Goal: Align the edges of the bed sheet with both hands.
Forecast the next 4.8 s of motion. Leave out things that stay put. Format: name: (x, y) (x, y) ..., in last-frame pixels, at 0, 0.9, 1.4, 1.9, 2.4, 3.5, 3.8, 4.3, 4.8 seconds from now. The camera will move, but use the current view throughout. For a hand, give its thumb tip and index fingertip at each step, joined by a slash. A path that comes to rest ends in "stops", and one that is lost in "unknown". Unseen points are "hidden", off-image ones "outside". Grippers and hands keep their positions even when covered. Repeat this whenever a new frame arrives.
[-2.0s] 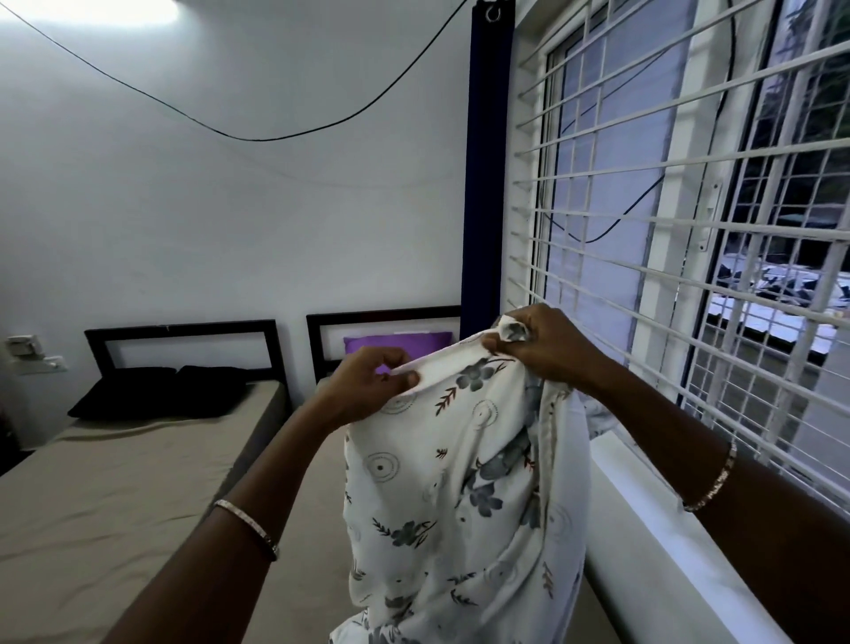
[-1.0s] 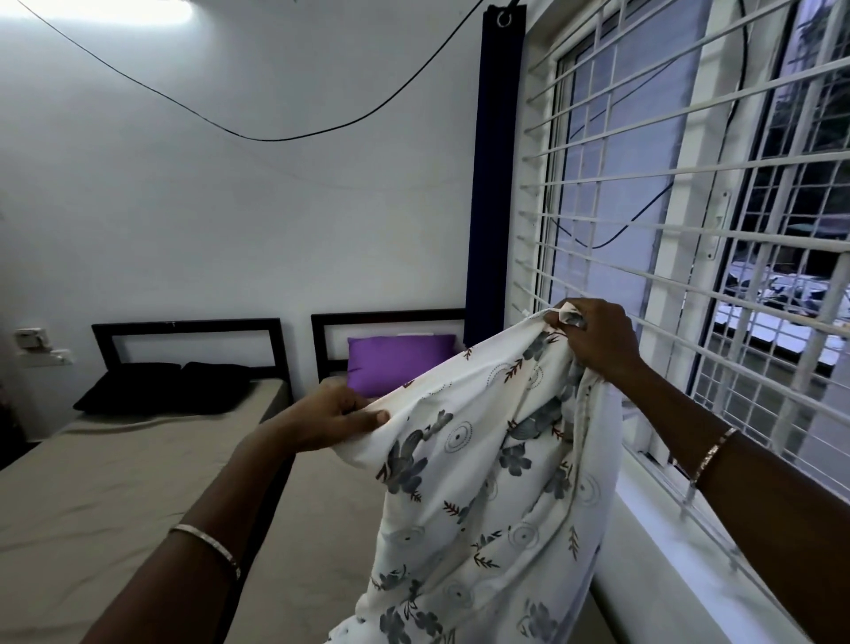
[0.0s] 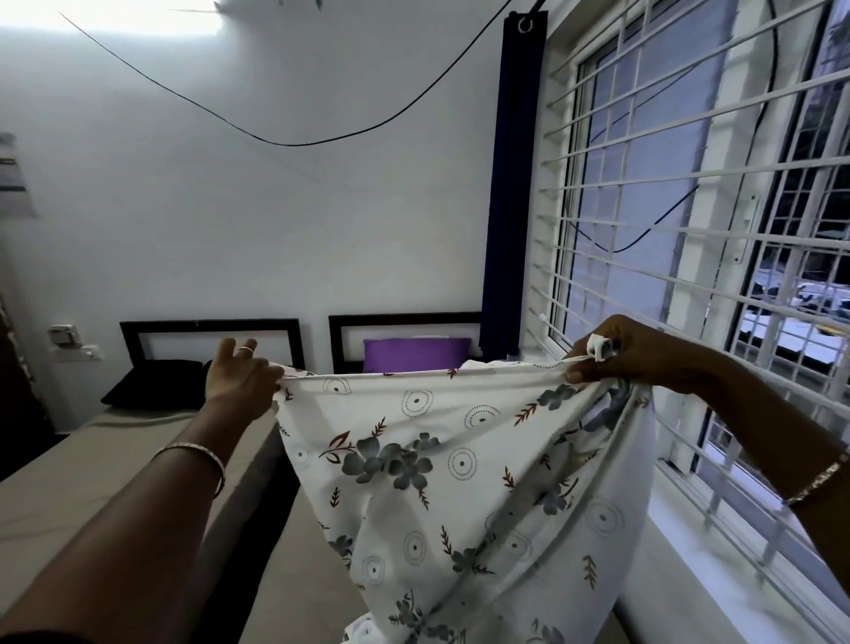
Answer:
white floral bed sheet: (478, 491) (466, 474) (461, 426) (469, 426) (469, 428) (436, 359) (432, 438) (432, 491) (443, 529)
left hand: (276, 380)/(274, 372) (223, 366)/(226, 364) (223, 295)/(221, 295) (222, 319)/(253, 306) (226, 340)/(246, 328) (207, 200)/(207, 219) (255, 278)/(252, 291) (364, 336)/(364, 351) (439, 384)/(442, 400)
right hand: (573, 378)/(564, 376) (579, 362)/(585, 353) (589, 317)/(588, 302) (586, 314)/(588, 298) (566, 316)/(580, 307) (563, 241)/(588, 247) (533, 325)/(569, 327) (495, 367)/(508, 375) (461, 390)/(456, 391)

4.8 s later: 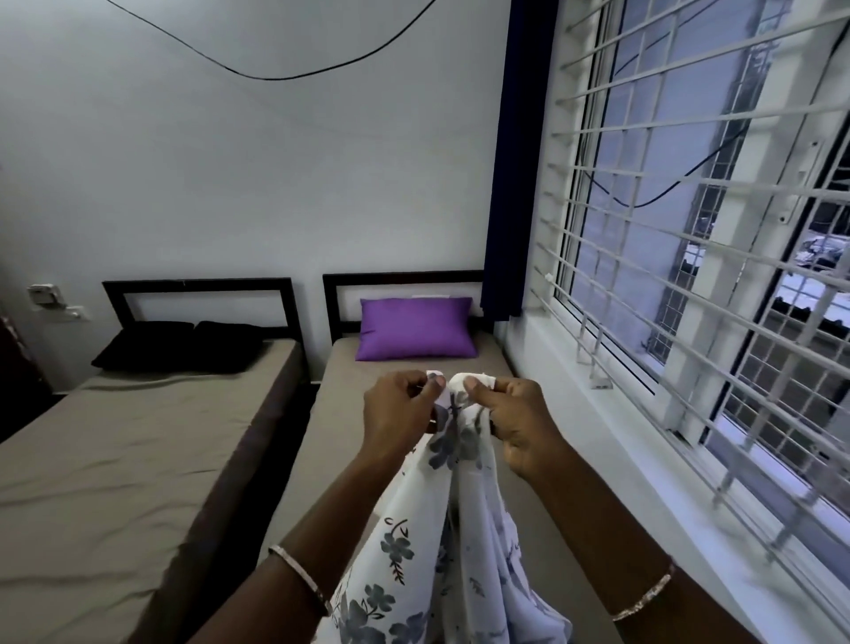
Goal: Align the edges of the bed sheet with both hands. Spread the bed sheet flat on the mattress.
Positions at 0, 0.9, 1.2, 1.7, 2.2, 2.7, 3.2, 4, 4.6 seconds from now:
white floral bed sheet: (445, 544) (437, 588) (433, 563) (436, 500) (433, 497) (429, 491) (435, 490) (453, 436) (429, 444)
left hand: (441, 375)/(444, 394) (434, 392)/(436, 396) (435, 377)/(447, 371) (357, 299)/(361, 314) (345, 241)/(352, 253) (339, 220)/(337, 229) (333, 225)/(329, 230) (306, 245)/(313, 253) (266, 262)/(275, 271)
right hand: (466, 382)/(460, 383) (480, 386)/(436, 391) (440, 389)/(424, 347) (474, 390)/(502, 398) (474, 477)/(470, 422) (526, 520)/(540, 462) (555, 532)/(550, 508) (659, 403)/(649, 385) (625, 430)/(614, 414)

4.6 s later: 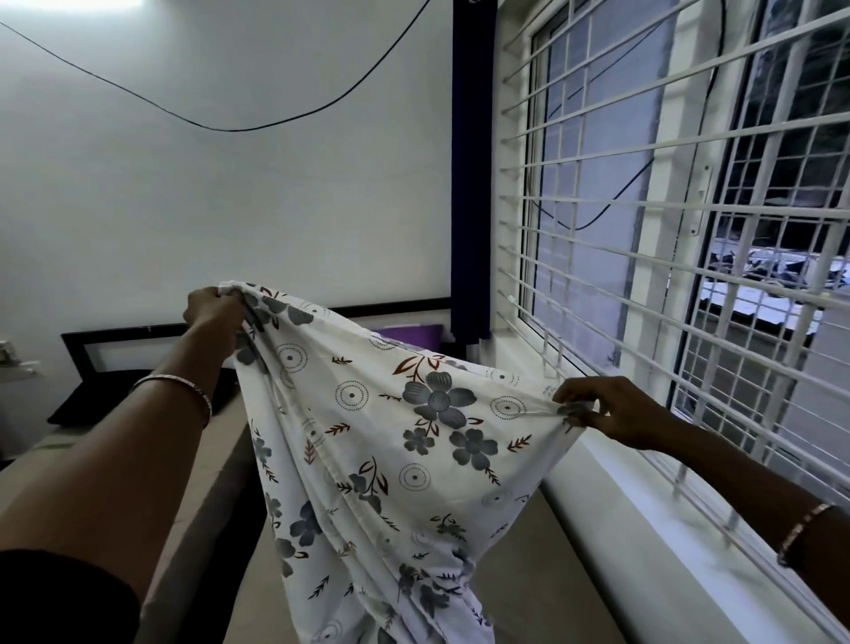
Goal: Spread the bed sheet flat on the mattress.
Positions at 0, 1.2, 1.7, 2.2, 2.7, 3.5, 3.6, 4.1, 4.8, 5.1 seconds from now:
white floral bed sheet: (392, 451) (422, 375) (401, 180) (364, 187) (374, 248) (394, 336) (384, 343) (390, 371) (412, 380) (419, 393)
left hand: (229, 293)/(238, 301) (231, 220)/(227, 220) outside outside (104, 66)/(116, 78) (321, 125)/(329, 121) (321, 133)/(331, 127) (334, 186)/(330, 195) (328, 252)/(323, 266) (390, 312)/(386, 311)
right hand: (569, 421)/(556, 407) (584, 241)/(591, 232) outside outside (564, 13)/(557, 41) (307, 102)/(322, 137) (316, 120)/(334, 169) (349, 138)/(366, 170) (376, 156)/(389, 182) (386, 159)/(397, 182)

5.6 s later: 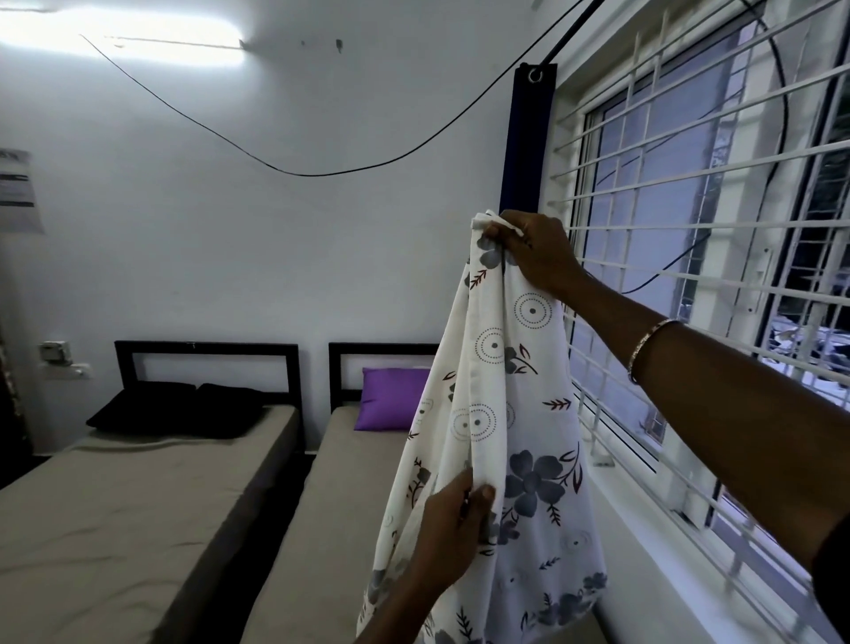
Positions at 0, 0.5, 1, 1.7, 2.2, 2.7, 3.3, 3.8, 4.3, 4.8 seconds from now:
white floral bed sheet: (494, 451) (509, 453) (523, 440) (525, 446) (540, 455) (556, 448) (581, 436) (578, 440) (476, 447) (380, 521)
left hand: (489, 486)/(498, 486) (483, 468)/(488, 460) (506, 465)/(512, 484) (491, 458)/(490, 465) (457, 499)/(443, 515) (465, 533)/(462, 539) (476, 464)/(467, 452) (415, 415)/(405, 438) (371, 282)/(381, 304) (384, 235)/(404, 260)
right hand: (494, 223)/(495, 242) (512, 222)/(505, 237) (514, 215)/(506, 231) (518, 217)/(509, 232) (553, 212)/(550, 227) (576, 183)/(569, 192) (616, 138)/(608, 153) (685, 148)/(692, 162) (639, 268)/(645, 279) (529, 460)/(522, 480)

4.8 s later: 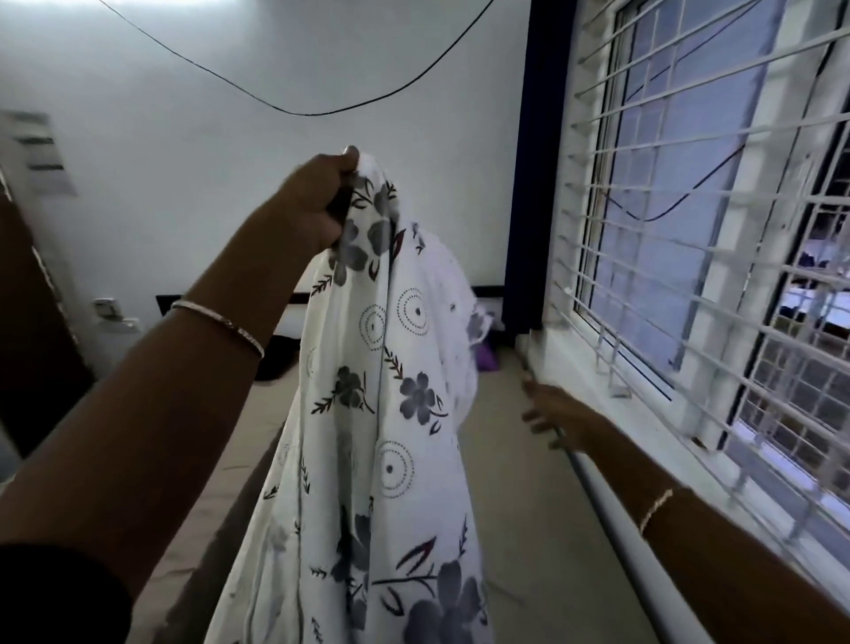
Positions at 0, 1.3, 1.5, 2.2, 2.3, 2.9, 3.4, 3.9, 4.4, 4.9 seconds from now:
white floral bed sheet: (372, 425) (417, 399) (424, 396) (429, 413) (427, 418) (433, 455) (442, 448) (435, 456) (443, 447) (462, 454)
left hand: (361, 155)/(381, 179) (257, 172)/(275, 184) (253, 191)/(265, 205) (233, 220)/(234, 242) (232, 231)/(234, 249) (297, 291)/(301, 321) (279, 290)/(275, 291) (301, 310)/(309, 282) (299, 293)/(301, 296) (350, 312)/(347, 301)
right hand: (524, 380)/(519, 399) (601, 275)/(582, 294) (578, 295)/(559, 295) (598, 257)/(575, 256) (594, 260)/(580, 261) (582, 285)/(572, 267) (605, 238)/(596, 243) (564, 289)/(567, 287) (575, 296)/(568, 294) (633, 317)/(639, 322)

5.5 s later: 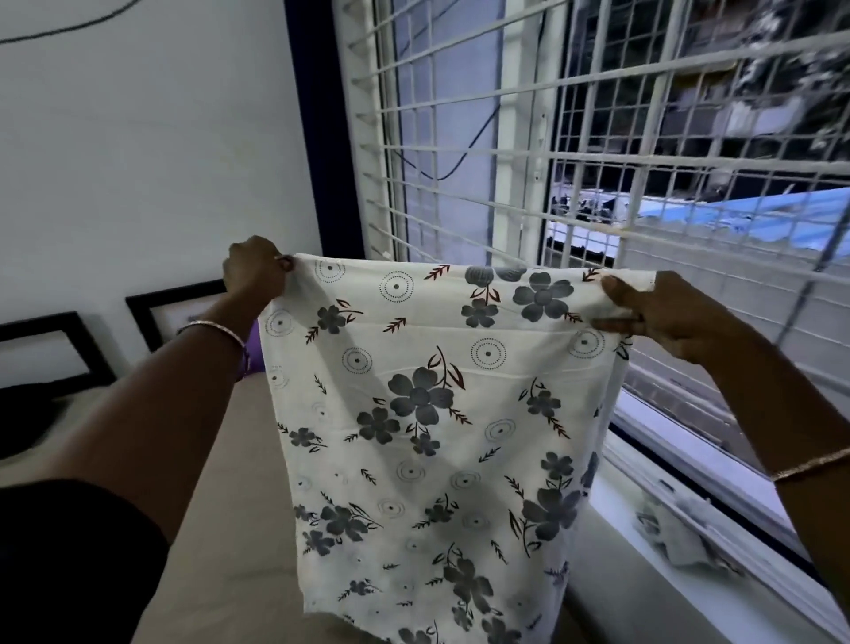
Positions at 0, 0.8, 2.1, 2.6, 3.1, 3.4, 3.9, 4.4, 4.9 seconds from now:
white floral bed sheet: (438, 432) (560, 411) (389, 626) outside outside outside outside outside outside
left hand: (289, 266)/(279, 264) (417, 302)/(420, 299) outside outside outside outside outside outside outside
right hand: (606, 278)/(600, 287) (647, 397)/(628, 419) outside outside (239, 643)/(243, 636) outside outside/(202, 643) outside outside

